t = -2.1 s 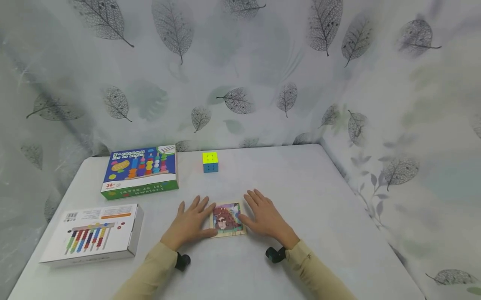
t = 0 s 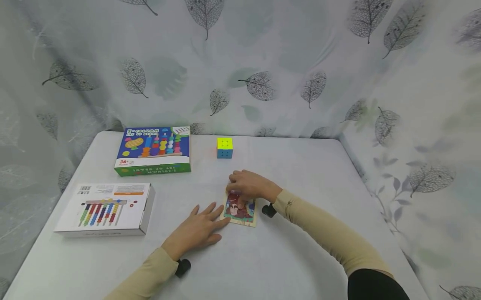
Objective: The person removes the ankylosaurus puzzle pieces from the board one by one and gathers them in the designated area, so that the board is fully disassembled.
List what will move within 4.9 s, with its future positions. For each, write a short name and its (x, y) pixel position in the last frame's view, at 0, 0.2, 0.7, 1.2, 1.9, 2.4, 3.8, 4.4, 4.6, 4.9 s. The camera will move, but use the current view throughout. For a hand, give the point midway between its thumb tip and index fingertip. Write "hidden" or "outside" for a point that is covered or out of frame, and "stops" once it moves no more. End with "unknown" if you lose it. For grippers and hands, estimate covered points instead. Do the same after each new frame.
red and lilac corner puzzle piece: (233, 197) (233, 197) (232, 196) (235, 196) (244, 187) (273, 185) (271, 182) stops
right hand: (235, 201) (234, 201) (234, 200) (234, 196) (244, 185) (272, 180) (271, 178) (260, 179) (245, 193) (240, 200)

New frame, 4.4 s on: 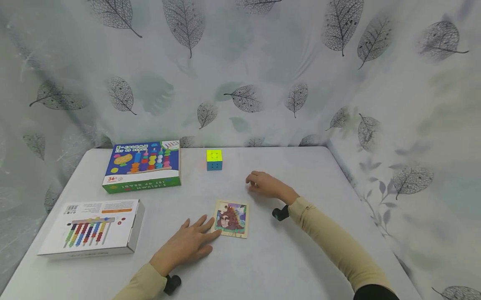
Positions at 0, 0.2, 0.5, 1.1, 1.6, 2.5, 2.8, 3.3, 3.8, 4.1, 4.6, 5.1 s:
red and lilac edge puzzle piece: (232, 208) (232, 208) (232, 208) (232, 208) (232, 208) (232, 208) (232, 208) (232, 208) (232, 209) (233, 211) (247, 203) (274, 192)
right hand: (249, 188) (235, 202) (230, 209) (232, 211) (233, 210) (233, 210) (233, 210) (234, 209) (234, 210) (236, 211) (252, 201) (277, 189)

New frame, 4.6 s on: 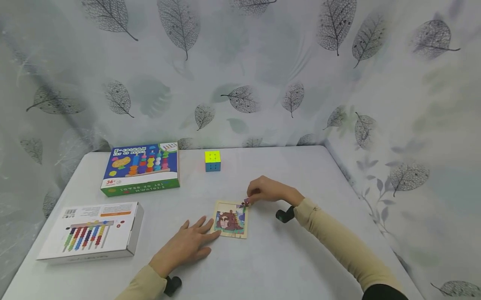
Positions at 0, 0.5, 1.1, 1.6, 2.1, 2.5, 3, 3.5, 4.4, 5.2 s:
red and lilac edge puzzle piece: (245, 203) (272, 192) (271, 189) stops
right hand: (251, 201) (275, 189) (275, 186) (274, 186) (273, 186) (267, 184) (242, 203) (240, 213) stops

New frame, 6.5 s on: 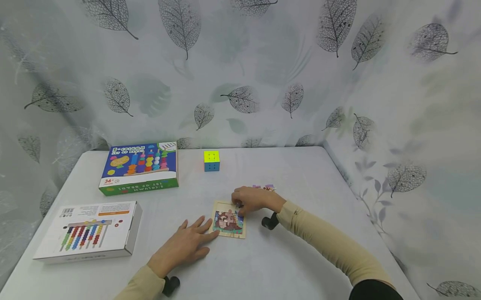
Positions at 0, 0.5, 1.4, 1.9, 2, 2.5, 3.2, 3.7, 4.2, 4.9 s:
lilac and green corner puzzle piece: (238, 208) (238, 209) (251, 195) (283, 186) (286, 186) (285, 188) stops
right hand: (238, 211) (240, 213) (250, 196) (282, 184) (284, 184) (283, 185) (282, 185) (271, 184) (231, 210) (224, 221)

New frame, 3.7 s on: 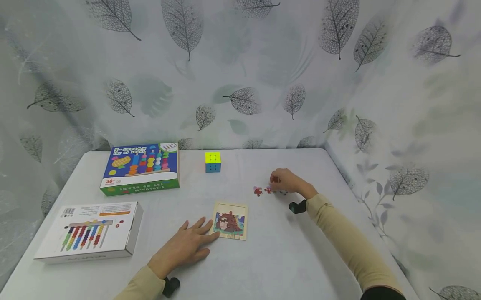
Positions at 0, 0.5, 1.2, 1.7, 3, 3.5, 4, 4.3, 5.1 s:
blue and red edge puzzle piece: (221, 219) (221, 219) (221, 219) (221, 219) (220, 219) (230, 210) (248, 207) (254, 208) (260, 204)
right hand: (272, 186) (232, 211) (225, 222) (225, 222) (223, 221) (233, 210) (250, 206) (257, 206) (264, 202)

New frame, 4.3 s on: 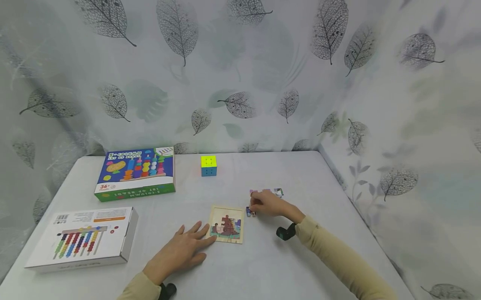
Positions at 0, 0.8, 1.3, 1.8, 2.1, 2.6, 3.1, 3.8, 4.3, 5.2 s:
right hand: (253, 209) (260, 204) (258, 208) (256, 207) (247, 209) (229, 221) (228, 225) (227, 224) (227, 224) (227, 220)

